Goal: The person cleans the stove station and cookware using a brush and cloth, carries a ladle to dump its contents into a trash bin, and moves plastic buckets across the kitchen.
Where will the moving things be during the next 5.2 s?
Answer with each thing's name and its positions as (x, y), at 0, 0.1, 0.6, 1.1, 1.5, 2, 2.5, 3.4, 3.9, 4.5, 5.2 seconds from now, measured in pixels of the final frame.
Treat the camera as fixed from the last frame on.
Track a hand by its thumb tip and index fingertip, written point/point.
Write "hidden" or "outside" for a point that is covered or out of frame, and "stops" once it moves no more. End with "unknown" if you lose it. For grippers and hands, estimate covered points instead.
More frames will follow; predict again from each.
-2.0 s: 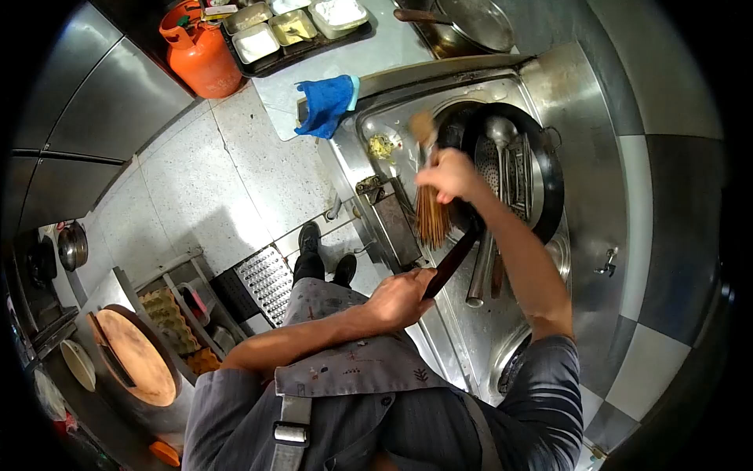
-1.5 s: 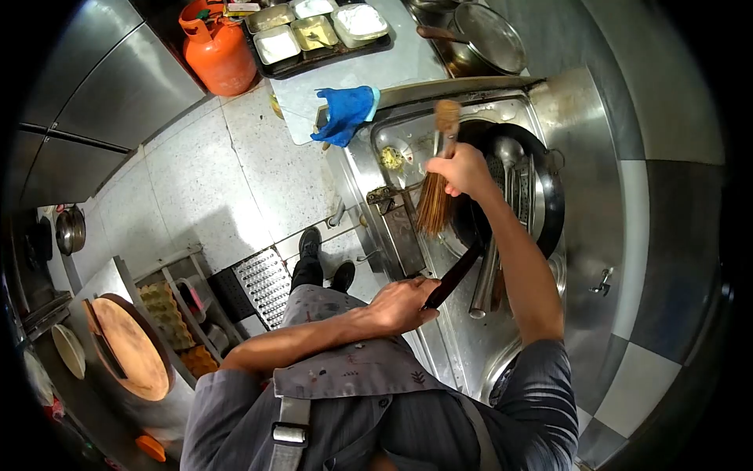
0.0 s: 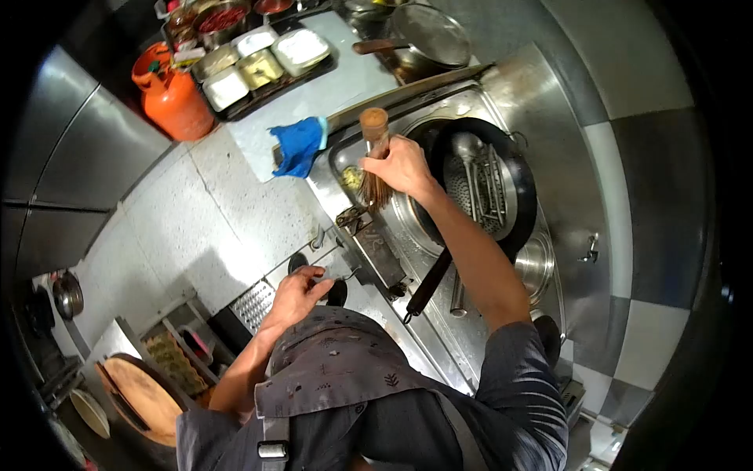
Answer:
bamboo wok brush: (375, 159) (393, 157) (529, 203) (492, 197) stops
long steel ladle with wooden grip: (473, 198) (473, 198) (473, 198) (482, 214) (477, 213) (382, 240) (367, 233) (376, 233) (355, 235) (346, 235) (380, 233)
left hand: (330, 283)/(321, 274) (333, 284)/(323, 272) (380, 298)/(368, 285) (412, 310)/(401, 300) (417, 319)/(403, 307) (349, 286)/(343, 285) (296, 263)/(296, 267) (295, 269)/(296, 274) (291, 269)/(292, 274) (296, 274)/(295, 279) (288, 275)/(289, 277)
right hand: (370, 162)/(382, 161) (386, 169)/(396, 160) (534, 226)/(544, 207) (492, 289)/(500, 276) (484, 297)/(493, 277) (386, 333)/(398, 306) (356, 303)/(359, 308) (359, 310)/(360, 315) (341, 308)/(341, 311) (341, 315)/(345, 323) (362, 304)/(362, 312)

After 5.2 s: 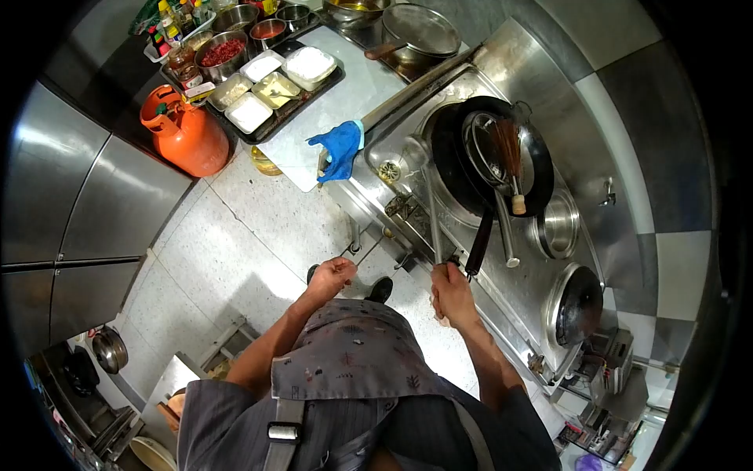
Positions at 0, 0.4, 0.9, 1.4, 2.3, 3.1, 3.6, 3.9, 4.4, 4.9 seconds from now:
long steel ladle with wooden grip: (432, 210) (422, 216) (422, 206) (408, 212) (390, 209) (390, 198) (430, 205) (426, 214) (424, 206) (433, 213)
left hand: (355, 268)/(354, 271) (356, 266)/(354, 270) (356, 263)/(355, 266) (358, 259)/(357, 262) (345, 258)/(345, 261) (331, 260)/(330, 263) (346, 264)/(342, 264) (358, 253)/(355, 242) (367, 190)/(363, 160) (390, 209)/(392, 175)
right hand: (434, 273)/(434, 281) (430, 273)/(429, 282) (429, 262)/(428, 271) (414, 276)/(415, 284) (385, 263)/(375, 268) (393, 243)/(371, 239) (439, 262)/(423, 262) (427, 263)/(417, 269) (436, 255)/(423, 262) (455, 266)/(444, 272)

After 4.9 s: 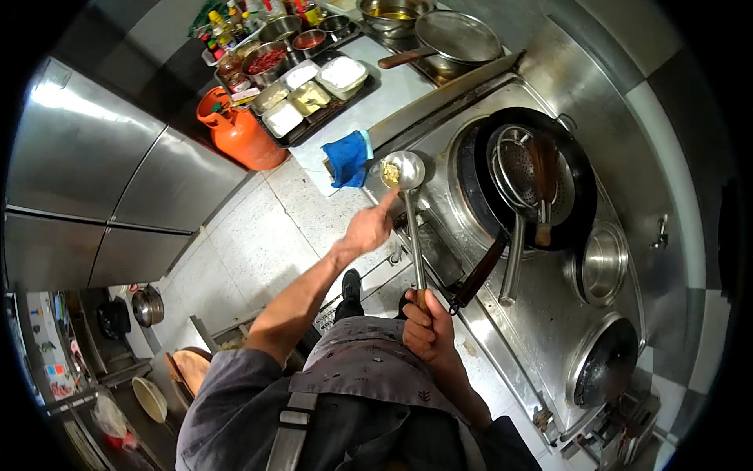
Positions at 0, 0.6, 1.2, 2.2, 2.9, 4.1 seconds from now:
long steel ladle with wooden grip: (413, 230) (417, 231) (397, 240) (316, 404) outside outside
left hand: (387, 221)/(393, 187) (376, 203)/(381, 174) (378, 255)/(384, 227) (369, 425)/(371, 422) outside/(454, 470) outside
right hand: (432, 292)/(411, 296) (420, 289)/(405, 294) (424, 305)/(403, 313) (382, 416)/(383, 418) outside outside

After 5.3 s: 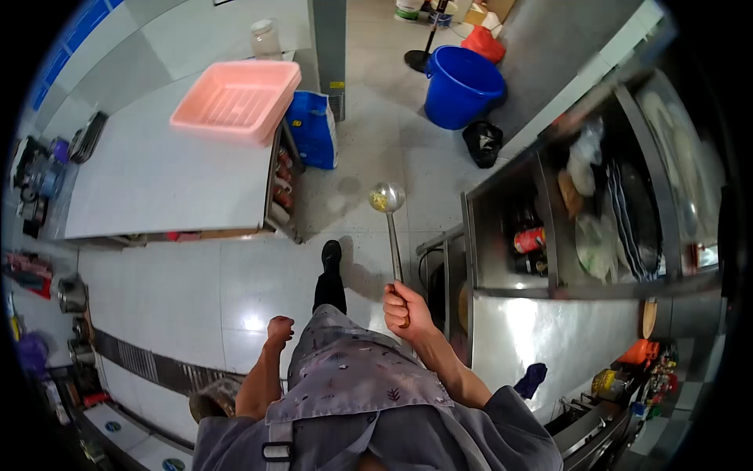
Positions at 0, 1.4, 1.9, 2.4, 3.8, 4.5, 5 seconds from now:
long steel ladle with wooden grip: (393, 241) (475, 64) (467, 83) (468, 75) (402, 457) outside outside
left hand: (292, 321)/(291, 321) (380, 100)/(376, 105) (383, 93)/(379, 99) (382, 105)/(379, 109) (417, 350)/(422, 346) outside (476, 438)/(474, 433)
right hand: (398, 283)/(390, 290) (464, 83)/(467, 86) (458, 99)/(460, 101) (451, 89)/(449, 93) (364, 431)/(359, 429) outside outside

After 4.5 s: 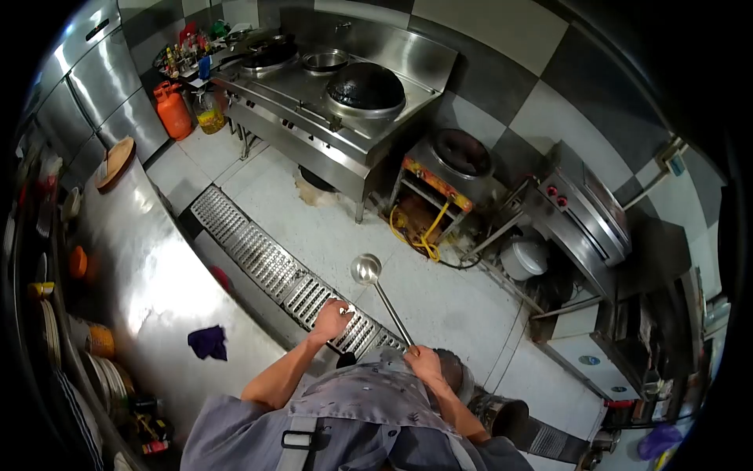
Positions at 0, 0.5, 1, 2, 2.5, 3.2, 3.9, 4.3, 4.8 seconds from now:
long steel ladle with wooden grip: (387, 305) (343, 203) (277, 139) (248, 49) (264, 47) stops
left hand: (351, 314)/(347, 309) (303, 302)/(301, 308) (286, 262)/(284, 269) (221, 211)/(224, 217) (203, 164)/(203, 172) (276, 211)/(282, 215) (320, 205)/(323, 206) (302, 221)/(307, 222) (262, 208)/(267, 212)
right hand: (406, 355)/(412, 353) (376, 230)/(382, 231) (302, 152)/(307, 154) (252, 43)/(252, 47) (223, 73)/(224, 76) (216, 162)/(212, 169) (235, 179)/(233, 188) (225, 165)/(222, 171) (219, 144)/(217, 148)

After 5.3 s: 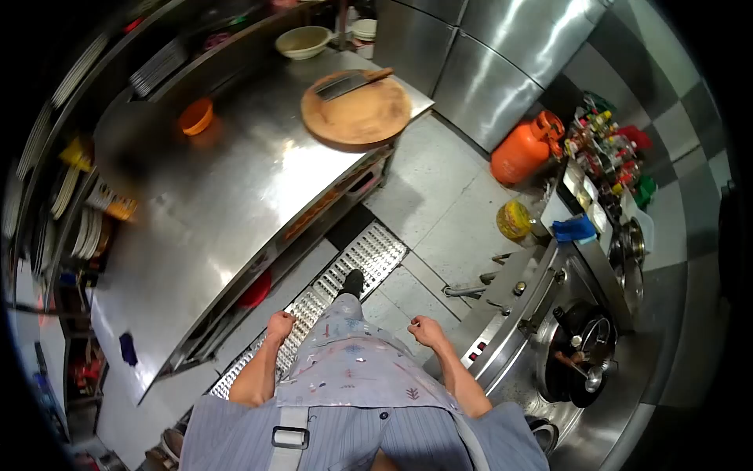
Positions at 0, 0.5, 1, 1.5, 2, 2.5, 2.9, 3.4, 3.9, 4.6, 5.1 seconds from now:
white plastic bucket with red label: (364, 35) (364, 35) (364, 35) (364, 35) (364, 35) (364, 35) (364, 35) (364, 35) (364, 35) (368, 31) (348, 9)
left hand: (293, 318)/(291, 319) (349, 247)/(346, 253) (382, 194)/(381, 200) (440, 147)/(441, 154) (407, 109)/(408, 115) (345, 53)/(342, 57) (332, 41)/(331, 45) (305, 27)/(303, 31) (312, 24)/(310, 28) (318, 30)/(316, 34) (322, 16)/(320, 22)
right hand: (410, 327)/(414, 321) (461, 206)/(463, 205) (481, 142)/(482, 144) (470, 70)/(469, 71) (419, 38)/(417, 41) (384, 25)/(384, 28) (357, 20)/(358, 23) (348, 17)/(350, 20) (345, 26)/(348, 28) (368, 33)/(369, 35) (356, 8)/(359, 9)

